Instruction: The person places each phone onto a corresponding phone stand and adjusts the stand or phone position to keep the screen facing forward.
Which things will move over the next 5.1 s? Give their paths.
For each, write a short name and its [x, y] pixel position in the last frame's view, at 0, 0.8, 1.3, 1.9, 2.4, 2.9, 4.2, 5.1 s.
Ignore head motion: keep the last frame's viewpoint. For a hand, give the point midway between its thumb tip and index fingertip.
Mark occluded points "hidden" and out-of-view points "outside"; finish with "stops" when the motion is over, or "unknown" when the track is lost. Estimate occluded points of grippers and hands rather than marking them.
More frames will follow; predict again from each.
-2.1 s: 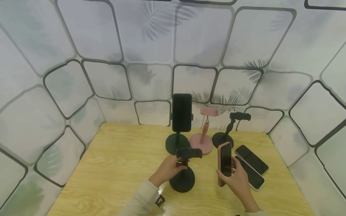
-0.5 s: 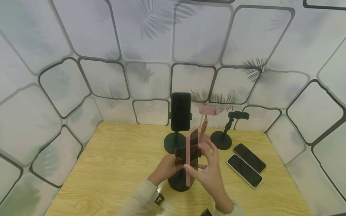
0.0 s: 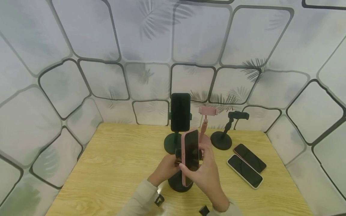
left hand: [186, 162] [187, 161] [179, 152] [179, 153] [179, 155] [178, 155] [174, 152] [174, 149]
right hand: [187, 154] [187, 147] [186, 147] [186, 148] [187, 148] [187, 148] [185, 144] [185, 143]

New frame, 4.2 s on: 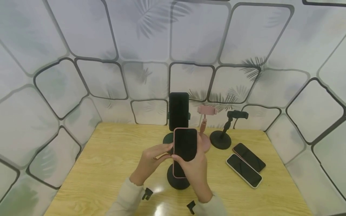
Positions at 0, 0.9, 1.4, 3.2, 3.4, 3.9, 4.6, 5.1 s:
pink-cased phone: [185, 152] [184, 153] [183, 153] [142, 137] [142, 129] [143, 118] stops
black phone stand: [178, 181] [178, 180] [178, 180] [149, 161] [148, 154] [148, 142] stops
pink phone stand: [202, 129] [202, 129] [202, 129] [202, 129] [202, 129] [202, 129] [202, 129] [206, 139]
left hand: [172, 152] [173, 150] [174, 150] [147, 143] [146, 137] [148, 128] [200, 129] [208, 134]
right hand: [183, 144] [183, 143] [183, 144] [223, 155] [233, 157] [240, 169] [237, 174] [238, 172]

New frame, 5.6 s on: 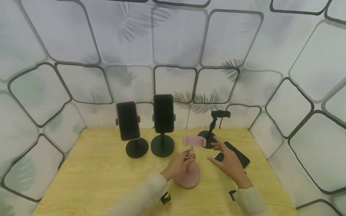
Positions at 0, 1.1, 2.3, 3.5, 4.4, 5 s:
pink phone stand: [190, 162] [188, 171] [182, 171] [181, 170] [181, 170] [175, 165]
left hand: [195, 157] [192, 169] [186, 169] [185, 168] [186, 167] [180, 162]
right hand: [210, 149] [185, 152] [179, 155] [177, 151] [188, 149] [214, 158]

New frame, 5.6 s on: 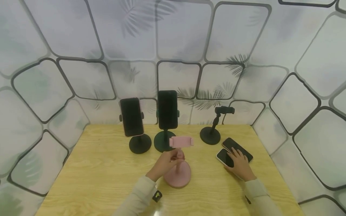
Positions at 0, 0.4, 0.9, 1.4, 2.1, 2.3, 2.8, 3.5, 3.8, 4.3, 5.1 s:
pink phone stand: [179, 161] [179, 161] [179, 161] [179, 161] [179, 162] [180, 162] [180, 162] [179, 162] [179, 161] [178, 162] [176, 178]
white-cased phone: [228, 160] [228, 160] [227, 160] [226, 162] [228, 167] [229, 167] [229, 167] [212, 160] hidden [188, 147] [175, 149]
right hand: [225, 159] [224, 160] [222, 159] [224, 160] [227, 164] [228, 164] [228, 164] [222, 150] [218, 142] [197, 140] [179, 142]

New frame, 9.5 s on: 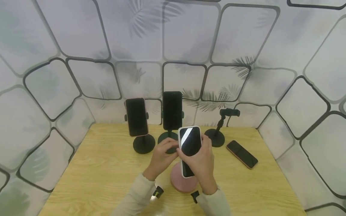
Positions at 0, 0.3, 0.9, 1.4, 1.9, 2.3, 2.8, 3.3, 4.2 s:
pink phone stand: [183, 180] [182, 182] [184, 175] [184, 171] [185, 170] [185, 170] [184, 177] stops

